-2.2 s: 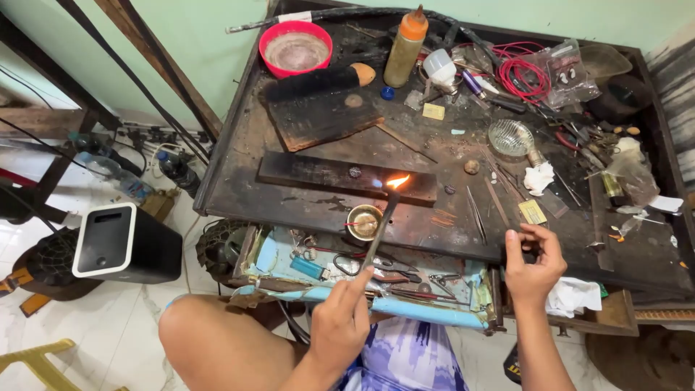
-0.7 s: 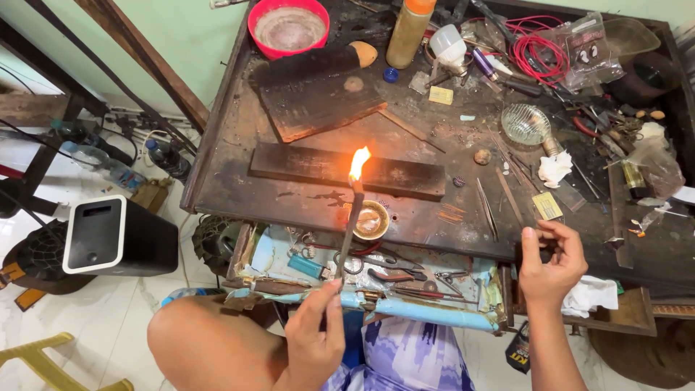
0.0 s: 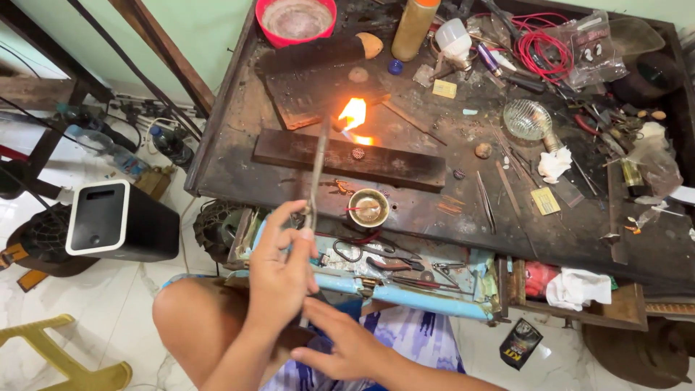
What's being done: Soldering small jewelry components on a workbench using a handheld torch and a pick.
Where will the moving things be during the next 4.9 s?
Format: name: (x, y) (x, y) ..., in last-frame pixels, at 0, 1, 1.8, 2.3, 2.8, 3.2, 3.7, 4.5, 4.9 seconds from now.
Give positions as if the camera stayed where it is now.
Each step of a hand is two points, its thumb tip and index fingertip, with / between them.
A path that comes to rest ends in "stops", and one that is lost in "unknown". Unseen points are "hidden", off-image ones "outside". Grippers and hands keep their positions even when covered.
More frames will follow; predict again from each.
handheld soldering torch: (313, 201) (329, 244) (334, 211) (275, 208) (313, 236) (327, 239) (334, 223) (308, 237) (329, 227)
left hand: (307, 231)/(307, 205) (320, 286)/(321, 264) (326, 254)/(329, 230) (266, 234)/(264, 212) (308, 280)/(304, 254) (320, 280)/(318, 258) (323, 268)/(324, 240) (302, 279)/(301, 256) (324, 270)/(321, 246)
right hand: (293, 352)/(287, 314) (308, 347)/(315, 330) (310, 344)/(307, 318) (503, 239)/(502, 235) (555, 222)/(560, 228) (553, 224)/(558, 229) (554, 225)/(560, 228) (542, 223)/(555, 222) (542, 223)/(556, 222)

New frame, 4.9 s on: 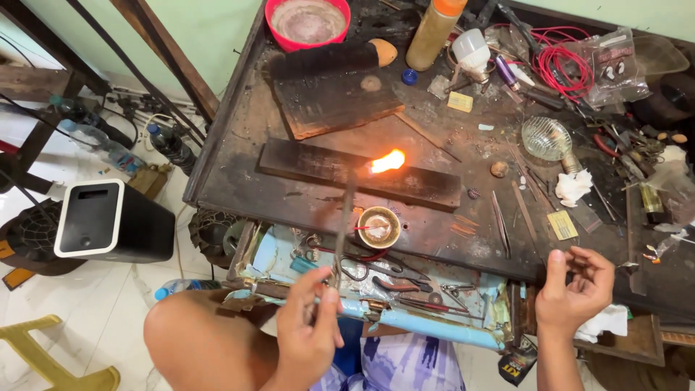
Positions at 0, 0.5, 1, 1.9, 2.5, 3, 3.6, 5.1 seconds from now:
handheld soldering torch: (339, 250) (307, 258) (335, 263) (339, 259) (334, 254) (339, 253) (310, 238) (295, 239)
left hand: (331, 297)/(329, 270) (304, 300)/(298, 275) (327, 310)/(326, 286) (331, 307)/(328, 283) (324, 299)/(323, 273) (328, 298)/(327, 273) (301, 283)/(299, 256) (286, 283)/(284, 259)

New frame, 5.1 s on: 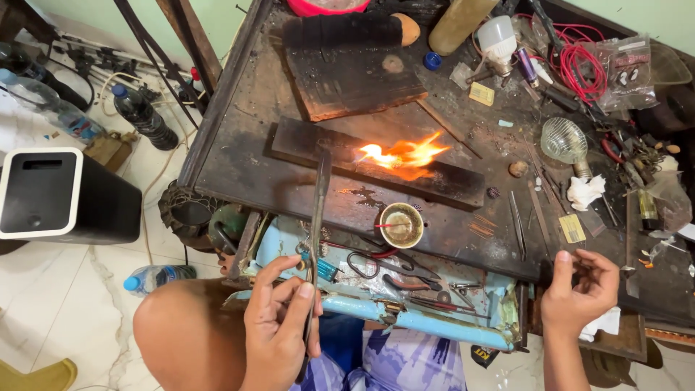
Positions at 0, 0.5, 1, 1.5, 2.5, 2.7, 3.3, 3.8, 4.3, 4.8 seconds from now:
handheld soldering torch: (315, 237) (322, 229) (322, 226) (317, 225) (315, 225) (315, 225) (318, 222) (320, 222) (321, 223) (314, 220)
left hand: (305, 287)/(301, 259) (310, 278)/(309, 247) (309, 277)/(309, 248) (304, 276)/(303, 244) (302, 276)/(300, 246) (303, 276)/(300, 243) (304, 271)/(305, 242) (307, 269)/(307, 238) (307, 272)/(307, 241) (297, 271)/(298, 239)

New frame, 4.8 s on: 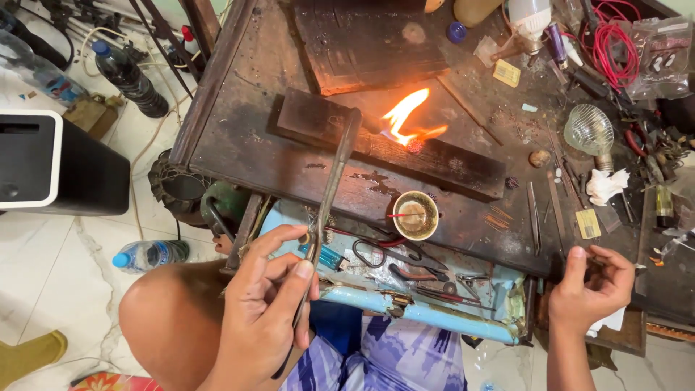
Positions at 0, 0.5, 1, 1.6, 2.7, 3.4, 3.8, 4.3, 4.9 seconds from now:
left hand: (305, 266)/(306, 229) (314, 261)/(317, 224) (315, 261)/(319, 223) (304, 261)/(306, 226) (313, 258)/(318, 222) (314, 257)/(318, 222) (310, 257)/(314, 225) (313, 253)/(321, 219) (299, 259)/(308, 221)

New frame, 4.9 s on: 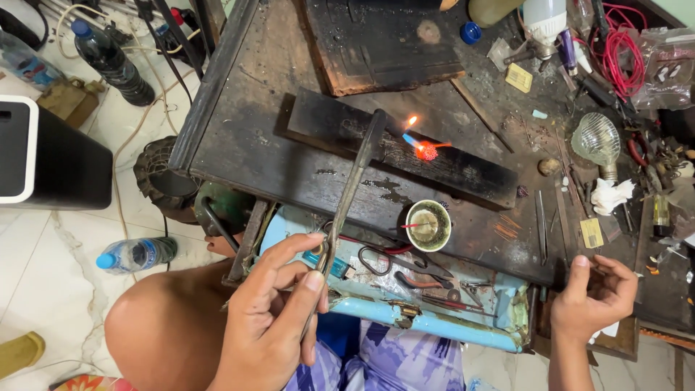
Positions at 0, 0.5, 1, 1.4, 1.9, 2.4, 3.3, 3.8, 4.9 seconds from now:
handheld soldering torch: (341, 213) (345, 212) (343, 214) (343, 213) (346, 213) (345, 213) (348, 211) (350, 212) (437, 272)
left hand: (314, 278)/(323, 236) (319, 274)/(324, 238) (317, 279)/(323, 239) (318, 279)/(325, 239) (321, 277)/(327, 238) (321, 276)/(326, 236) (323, 274)/(329, 235) (329, 275)/(328, 237) (403, 331)/(434, 303)

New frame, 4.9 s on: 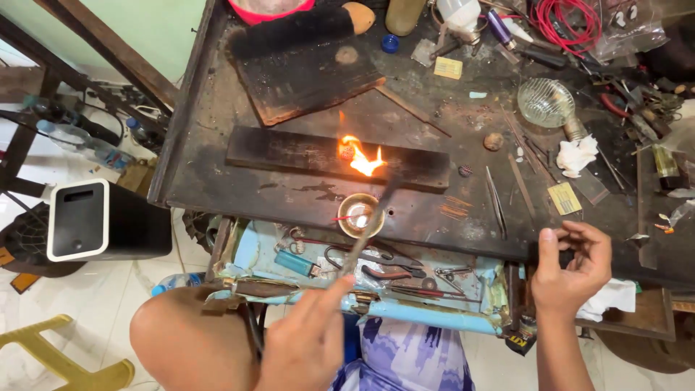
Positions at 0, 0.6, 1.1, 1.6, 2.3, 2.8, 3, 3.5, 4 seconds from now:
handheld soldering torch: (356, 252) (391, 257) (372, 254) (366, 268) (389, 278) (373, 260) (380, 265) (374, 255) (376, 252)
left hand: (334, 308)/(348, 278) (364, 318)/(391, 283) (351, 315)/(374, 280) (343, 322)/(369, 288) (369, 320)/(392, 299) (354, 309)/(376, 282) (358, 310)/(382, 291) (354, 299)/(378, 276) (357, 297)/(379, 272)

